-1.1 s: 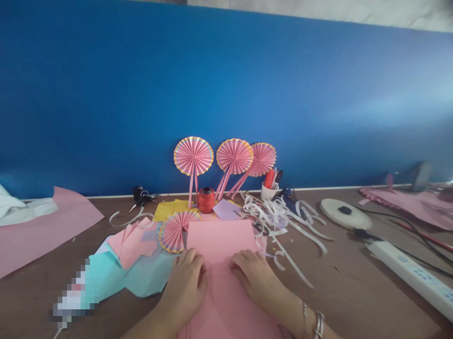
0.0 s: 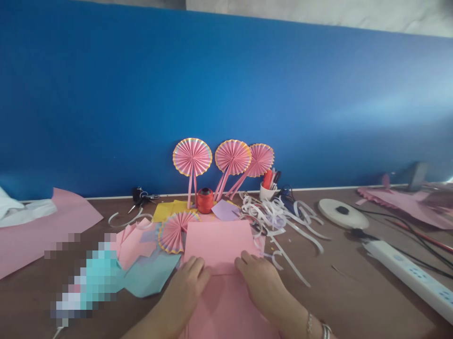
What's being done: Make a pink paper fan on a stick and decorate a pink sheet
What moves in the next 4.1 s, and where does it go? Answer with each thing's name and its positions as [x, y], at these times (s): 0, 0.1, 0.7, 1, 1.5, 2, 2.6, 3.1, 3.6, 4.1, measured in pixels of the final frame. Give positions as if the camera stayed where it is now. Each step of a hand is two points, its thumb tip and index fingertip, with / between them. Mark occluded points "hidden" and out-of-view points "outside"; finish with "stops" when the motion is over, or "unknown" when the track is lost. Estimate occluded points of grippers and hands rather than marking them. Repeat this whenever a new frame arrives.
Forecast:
left hand: [197, 278]/[207, 280] [200, 281]/[209, 281] [202, 281]/[212, 277] [200, 276]/[208, 280] [201, 280]/[209, 278] [194, 276]/[212, 273] [191, 277]/[211, 269] [196, 274]/[211, 264] [202, 280]/[218, 267] [190, 281]/[196, 284]
right hand: [253, 274]/[241, 274] [252, 275]/[240, 275] [234, 280]/[231, 283] [234, 270]/[229, 274] [234, 274]/[226, 275] [241, 267]/[235, 272] [253, 264]/[243, 269] [255, 260]/[248, 263] [245, 276]/[232, 274] [248, 277]/[237, 281]

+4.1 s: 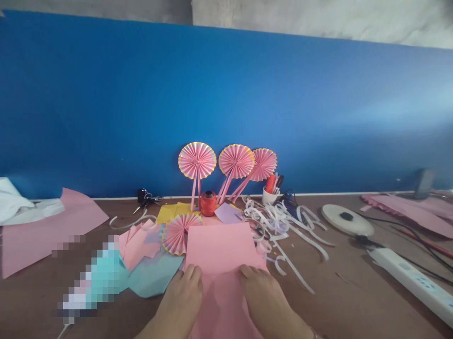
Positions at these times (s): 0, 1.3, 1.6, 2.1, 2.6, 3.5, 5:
left hand: [192, 284]/[198, 287] [199, 279]/[206, 284] [200, 273]/[208, 278] [203, 286]/[212, 270] [195, 285]/[205, 275] [193, 275]/[202, 278] [184, 264]/[197, 257]
right hand: [251, 281]/[240, 286] [241, 274]/[237, 277] [238, 265]/[234, 269] [243, 278]/[230, 271] [261, 276]/[250, 278] [261, 270]/[251, 272] [254, 266]/[248, 268]

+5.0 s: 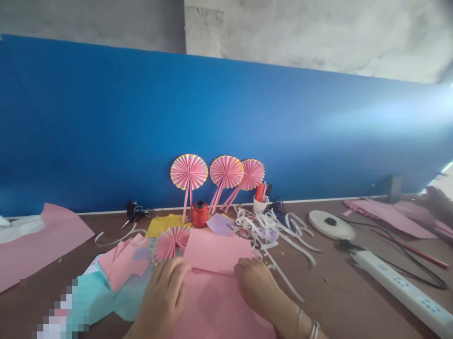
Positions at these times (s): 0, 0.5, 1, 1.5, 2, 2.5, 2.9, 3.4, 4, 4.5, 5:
pink paper sheet: [217, 252] [181, 255] [175, 246] [173, 243] [167, 240] [158, 234] [159, 232] [173, 235] stops
black-handled scissors: hidden [240, 246] [240, 243] [240, 238] [247, 241] [236, 255] [221, 272] [217, 283] [216, 287] stops
left hand: [175, 280]/[188, 271] [201, 277]/[208, 297] [190, 268]/[198, 284] [188, 265]/[192, 278] [182, 259]/[188, 269] [175, 252]/[179, 260] [173, 249]/[177, 257] [180, 254]/[181, 270] stops
right hand: [245, 277]/[240, 280] [223, 288]/[214, 289] [251, 245]/[246, 245] [245, 240]/[243, 239] [255, 245]/[249, 240] unknown

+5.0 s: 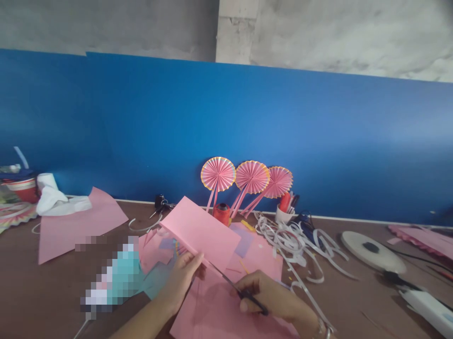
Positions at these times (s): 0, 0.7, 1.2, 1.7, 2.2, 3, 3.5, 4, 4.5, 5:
pink paper sheet: [201, 234] [201, 234] [204, 234] [206, 236] [206, 242] [208, 240] [211, 247] [212, 245] stops
left hand: [206, 252]/[205, 268] [206, 253]/[206, 268] [206, 253]/[206, 270] [209, 255]/[208, 273] [205, 252]/[205, 264] [209, 256]/[207, 270] [203, 252]/[205, 263] [205, 254]/[206, 262] [207, 255]/[209, 267] [205, 253]/[208, 258]
right hand: [241, 313]/[245, 312] [239, 314]/[243, 311] [238, 314]/[247, 313] [235, 314]/[250, 309] [236, 311]/[247, 313] [233, 312]/[238, 312] [233, 311]/[237, 310] [232, 314]/[244, 313] [232, 313]/[234, 313] [238, 313]/[237, 314]

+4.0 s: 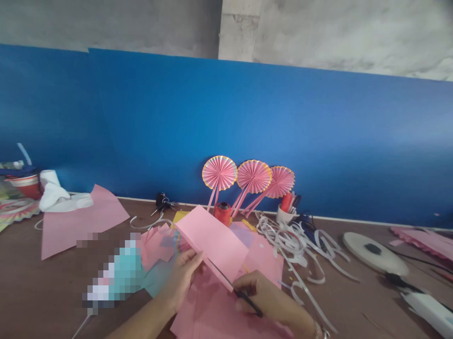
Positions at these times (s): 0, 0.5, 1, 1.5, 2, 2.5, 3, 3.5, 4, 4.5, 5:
pink paper sheet: [213, 244] [213, 243] [215, 243] [216, 245] [216, 245] [216, 245] [218, 246] [218, 246] [219, 247] stops
right hand: [232, 313]/[245, 312] [232, 311]/[234, 312] [238, 312]/[237, 313] [241, 314]/[229, 309] [241, 317]/[226, 306] [242, 318]/[228, 307] [245, 315]/[225, 307] [245, 310]/[226, 307] [246, 311]/[227, 310] [243, 309]/[225, 308] [245, 309]/[225, 312]

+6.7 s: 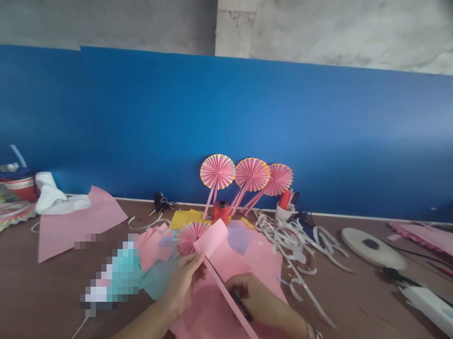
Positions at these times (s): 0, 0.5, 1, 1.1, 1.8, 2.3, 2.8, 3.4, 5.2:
pink paper sheet: [221, 250] [223, 251] [225, 253] [225, 253] [230, 254] [239, 238] [244, 241] [248, 244] [248, 244]
folded pink paper strip: hidden hidden hidden hidden [227, 303] [224, 295] [232, 300] [223, 273] [222, 284]
black-handled scissors: [229, 292] [229, 291] [229, 290] [229, 290] [228, 289] [252, 256] [254, 257] [258, 256] [258, 256]
left hand: [207, 254]/[205, 267] [204, 251]/[204, 263] [208, 254]/[205, 269] [208, 254]/[206, 270] [215, 259]/[214, 280] [203, 251]/[202, 254] [211, 255]/[206, 264] [220, 267]/[219, 283] [190, 255]/[196, 246]
right hand: [244, 309]/[222, 307] [246, 310]/[223, 308] [242, 308]/[222, 306] [241, 307]/[221, 306] [225, 304]/[223, 303] [253, 261]/[252, 259] [258, 262]/[256, 253] [229, 286]/[227, 294] [236, 278]/[234, 286]

